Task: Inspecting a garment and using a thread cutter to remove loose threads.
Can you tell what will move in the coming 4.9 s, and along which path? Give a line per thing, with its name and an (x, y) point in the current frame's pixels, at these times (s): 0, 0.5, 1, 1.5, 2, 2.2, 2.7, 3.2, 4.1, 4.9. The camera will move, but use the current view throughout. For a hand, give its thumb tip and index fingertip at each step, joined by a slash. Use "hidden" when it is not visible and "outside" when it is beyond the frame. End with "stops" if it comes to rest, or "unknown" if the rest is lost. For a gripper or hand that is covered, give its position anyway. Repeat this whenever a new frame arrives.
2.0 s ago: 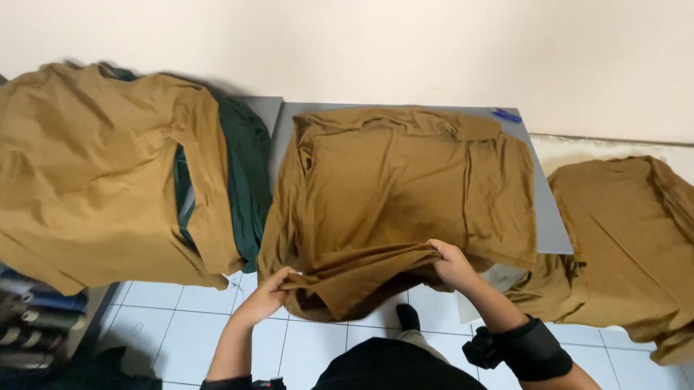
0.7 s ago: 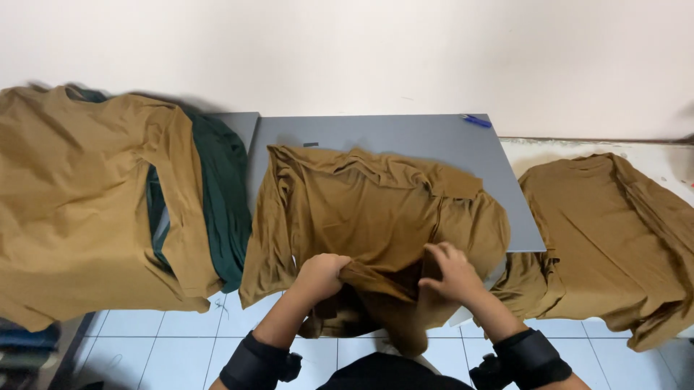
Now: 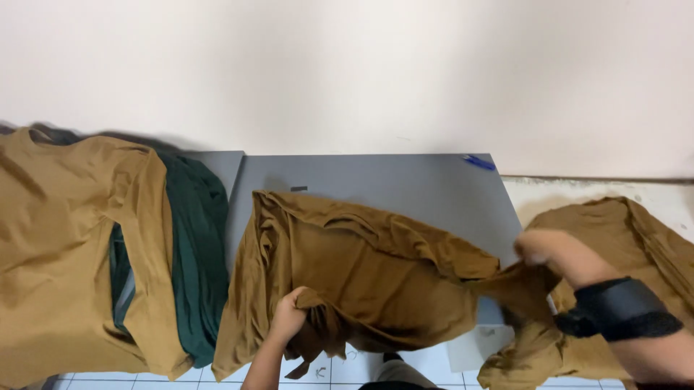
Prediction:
mustard brown long-sleeve shirt: (363, 276) (363, 263) (361, 248) (346, 260) (355, 273) (353, 274) (356, 278) (357, 273) (367, 265) (395, 250)
left hand: (305, 303)/(314, 290) (317, 302)/(327, 290) (329, 295)/(335, 283) (346, 321)/(333, 303) (363, 341)/(356, 327) (363, 344)/(356, 326) (372, 353)/(351, 332) (367, 355)/(361, 330) (353, 297)/(363, 273) (373, 253)/(378, 249)
right hand: (531, 257)/(521, 253) (399, 249)/(401, 231) (398, 232)/(405, 212) (414, 291)/(406, 280) (388, 334)/(390, 324) (397, 333)/(397, 324) (381, 348)/(386, 327) (386, 334)/(384, 322) (416, 289)/(400, 284) (426, 274)/(403, 254)

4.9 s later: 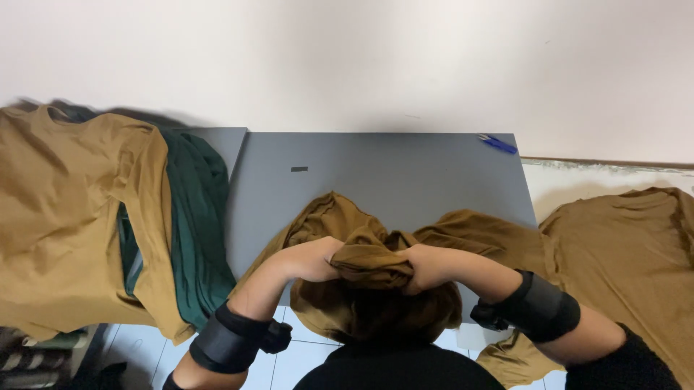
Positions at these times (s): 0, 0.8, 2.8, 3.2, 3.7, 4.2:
mustard brown long-sleeve shirt: (374, 265) (374, 275) (390, 155) (393, 263) (384, 229) (330, 233)
left hand: (346, 270)/(355, 264) (343, 263)/(330, 244) (81, 167)/(136, 143) (230, 226)/(241, 219) (272, 250)/(270, 235) (147, 214)/(169, 194)
right hand: (406, 296)/(385, 268) (412, 259)/(377, 243) (563, 24)/(570, 17) (399, 235)/(401, 229) (384, 296)/(376, 284) (511, 208)/(505, 210)

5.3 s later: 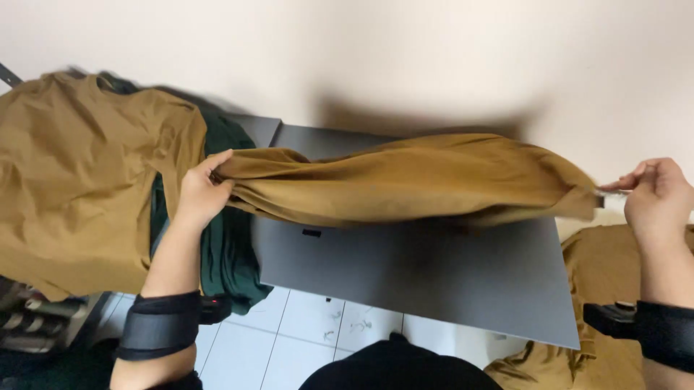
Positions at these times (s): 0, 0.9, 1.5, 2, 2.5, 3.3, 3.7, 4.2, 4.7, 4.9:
mustard brown long-sleeve shirt: (418, 182) (415, 196) (421, 195) (417, 199) (417, 199) (421, 202) (417, 204) (416, 200) (423, 179) (430, 193)
left hand: (230, 181)/(230, 151) (319, 245)/(312, 228) (315, 238)/(312, 232) (260, 279)/(261, 280) (294, 330)/(293, 332) (344, 207)/(343, 202) (286, 290)/(282, 302) (278, 248)/(275, 240) (267, 228)/(267, 230) (261, 254)/(260, 252)
right hand: (643, 176)/(634, 179) (487, 273)/(483, 255) (492, 274)/(485, 254) (491, 273)/(483, 252) (489, 275)/(481, 254) (484, 279)/(481, 259) (484, 277)/(482, 258) (504, 260)/(498, 247) (606, 186)/(591, 170) (585, 215)/(574, 209)

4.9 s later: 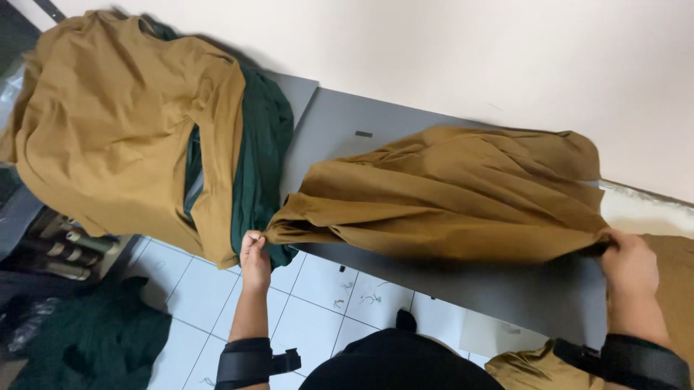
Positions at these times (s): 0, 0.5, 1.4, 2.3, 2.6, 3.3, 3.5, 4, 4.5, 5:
mustard brown long-sleeve shirt: (445, 197) (445, 216) (441, 218) (440, 236) (436, 229) (438, 220) (444, 216) (447, 215) (429, 222) (426, 225)
left hand: (261, 238)/(261, 236) (277, 259)/(261, 248) (306, 251)/(295, 224) (313, 254)/(301, 233) (309, 256)/(297, 235) (307, 253)/(300, 232) (312, 250)/(304, 231) (316, 244)/(307, 225) (296, 253)/(287, 234) (296, 249)/(289, 230)
right hand: (612, 244)/(600, 235) (558, 277)/(558, 261) (566, 224)/(565, 208) (543, 169)/(549, 167) (564, 167)/(569, 170) (615, 350)/(618, 349) outside outside (620, 214)/(615, 204) (544, 157)/(538, 156)

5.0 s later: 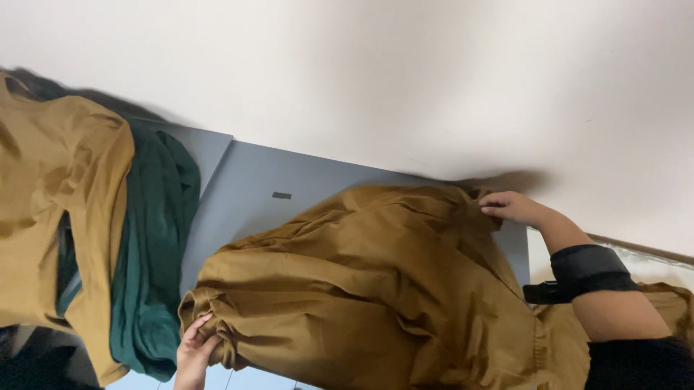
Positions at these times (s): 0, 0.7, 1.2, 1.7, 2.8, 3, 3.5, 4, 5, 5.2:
mustard brown long-sleeve shirt: (369, 287) (394, 275) (378, 271) (363, 288) (314, 307) (317, 307) (337, 300) (339, 299) stops
blue thread cutter: hidden (506, 201) (518, 249) (256, 320) (213, 338) (223, 332) (246, 329) (209, 350) (199, 355) (214, 356)
left hand: (219, 333)/(212, 310) (240, 320)/(230, 296) (230, 335)/(228, 305) (212, 339)/(219, 296) (145, 340)/(208, 302) (145, 340)/(209, 303) (186, 333)/(213, 300) (197, 340)/(215, 303) (188, 317)/(211, 299) (205, 326)/(219, 300)
right hand: (484, 210)/(479, 206) (511, 206)/(512, 202) (518, 267)/(514, 261) (270, 330)/(255, 313) (209, 344)/(210, 326) (221, 337)/(220, 323) (239, 335)/(238, 319) (201, 339)/(195, 336) (201, 346)/(188, 343) (209, 344)/(201, 344)

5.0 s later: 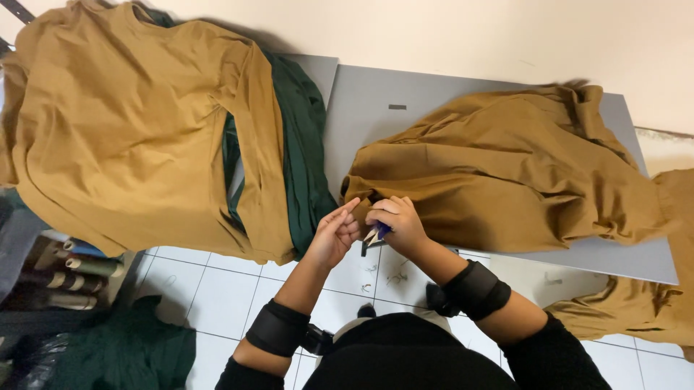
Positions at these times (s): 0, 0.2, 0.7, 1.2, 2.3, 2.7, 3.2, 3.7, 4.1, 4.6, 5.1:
blue thread cutter: (378, 232) (388, 235) (399, 217) (401, 212) (386, 218) (391, 228) (405, 219) (398, 228) (397, 229) (383, 227) (397, 264)
left hand: (345, 211)/(358, 199) (360, 219)/(363, 200) (379, 223)/(382, 213) (381, 218)/(384, 214) (369, 216)/(372, 216) (362, 217)/(364, 217) (361, 242)/(361, 234) (367, 231)/(369, 223) (365, 228)/(367, 227) (358, 224)/(360, 226) (353, 244)/(355, 245)
right hand: (376, 226)/(370, 221) (378, 228)/(376, 224) (382, 214)/(384, 215) (385, 211)/(386, 211) (387, 225)/(385, 216) (391, 236)/(385, 222) (403, 228)/(400, 214) (394, 238)/(392, 224) (392, 238)/(391, 224) (384, 236)/(384, 220) (399, 275)/(391, 262)

